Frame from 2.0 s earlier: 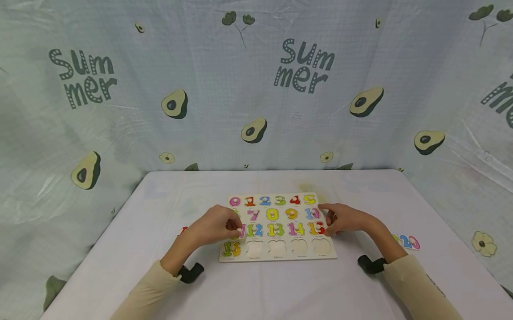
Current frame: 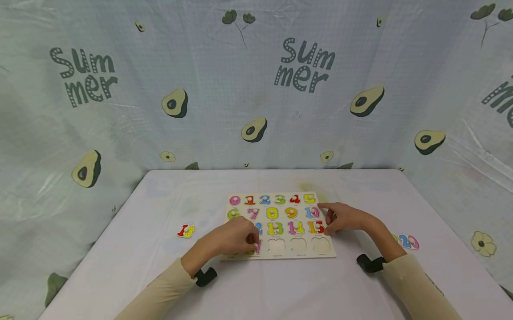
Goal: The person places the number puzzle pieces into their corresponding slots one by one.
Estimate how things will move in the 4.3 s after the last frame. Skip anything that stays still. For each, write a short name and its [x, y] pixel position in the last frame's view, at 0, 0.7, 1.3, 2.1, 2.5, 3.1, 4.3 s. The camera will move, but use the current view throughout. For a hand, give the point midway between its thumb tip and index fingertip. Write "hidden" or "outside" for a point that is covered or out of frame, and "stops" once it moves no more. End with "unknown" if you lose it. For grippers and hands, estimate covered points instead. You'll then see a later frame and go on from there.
red and yellow number 18 puzzle piece: [186, 232] [186, 232] [186, 232] [186, 232] [186, 232] [187, 232] [203, 227]
left hand: [254, 249] [254, 248] [256, 246] [199, 221] [184, 230] [186, 232] [200, 226]

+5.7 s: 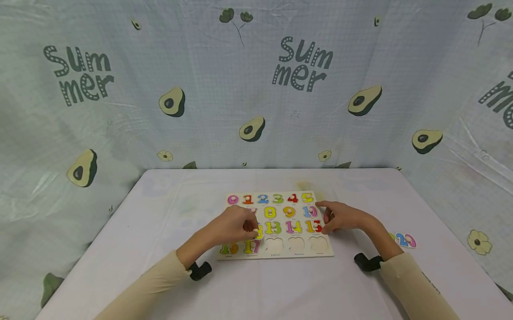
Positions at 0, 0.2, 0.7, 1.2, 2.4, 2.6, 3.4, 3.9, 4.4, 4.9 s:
red and yellow number 18 puzzle piece: [256, 232] [263, 234] [270, 240] [276, 245] stops
left hand: [254, 234] [258, 236] [266, 239] [274, 244] [274, 246] [274, 238] [225, 202] [221, 211] [224, 215] [224, 214]
right hand: [314, 219] [314, 219] [314, 219] [315, 218] [315, 218] [314, 218] [314, 218] [315, 217] [334, 212] [360, 218]

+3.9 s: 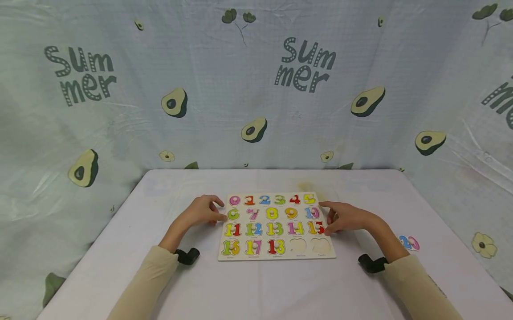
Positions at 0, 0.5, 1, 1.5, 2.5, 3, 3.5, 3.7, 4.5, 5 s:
yellow and green number 19 puzzle piece: [395, 240] [395, 240] [395, 240] [395, 240] [390, 241] [379, 231] [354, 223] [346, 224] [306, 233] [300, 245]
right hand: [318, 219] [337, 214] [363, 220] [380, 236] [385, 240] [373, 232] [349, 224] [341, 223] [304, 232] [295, 243]

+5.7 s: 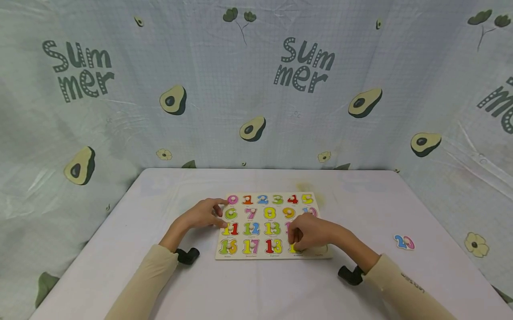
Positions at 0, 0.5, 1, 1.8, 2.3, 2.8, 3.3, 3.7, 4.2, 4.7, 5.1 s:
blue and pink number 20 puzzle piece: [404, 242] [404, 242] [404, 242] [404, 242] [404, 242] [404, 242] [404, 242] [404, 241] [385, 233] [351, 228] [331, 234]
right hand: [289, 247] [290, 246] [289, 247] [335, 225] [380, 228] [401, 239] [401, 242] [401, 241] [381, 235] [347, 229] [327, 234]

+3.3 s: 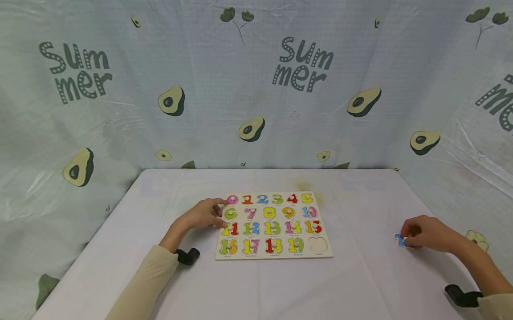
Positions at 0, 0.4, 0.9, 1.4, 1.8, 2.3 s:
blue and pink number 20 puzzle piece: [403, 240] [402, 240] [384, 231] [350, 227] [329, 233] [316, 244]
right hand: [401, 241] [400, 239] [381, 233] [346, 227] [327, 232] [315, 243]

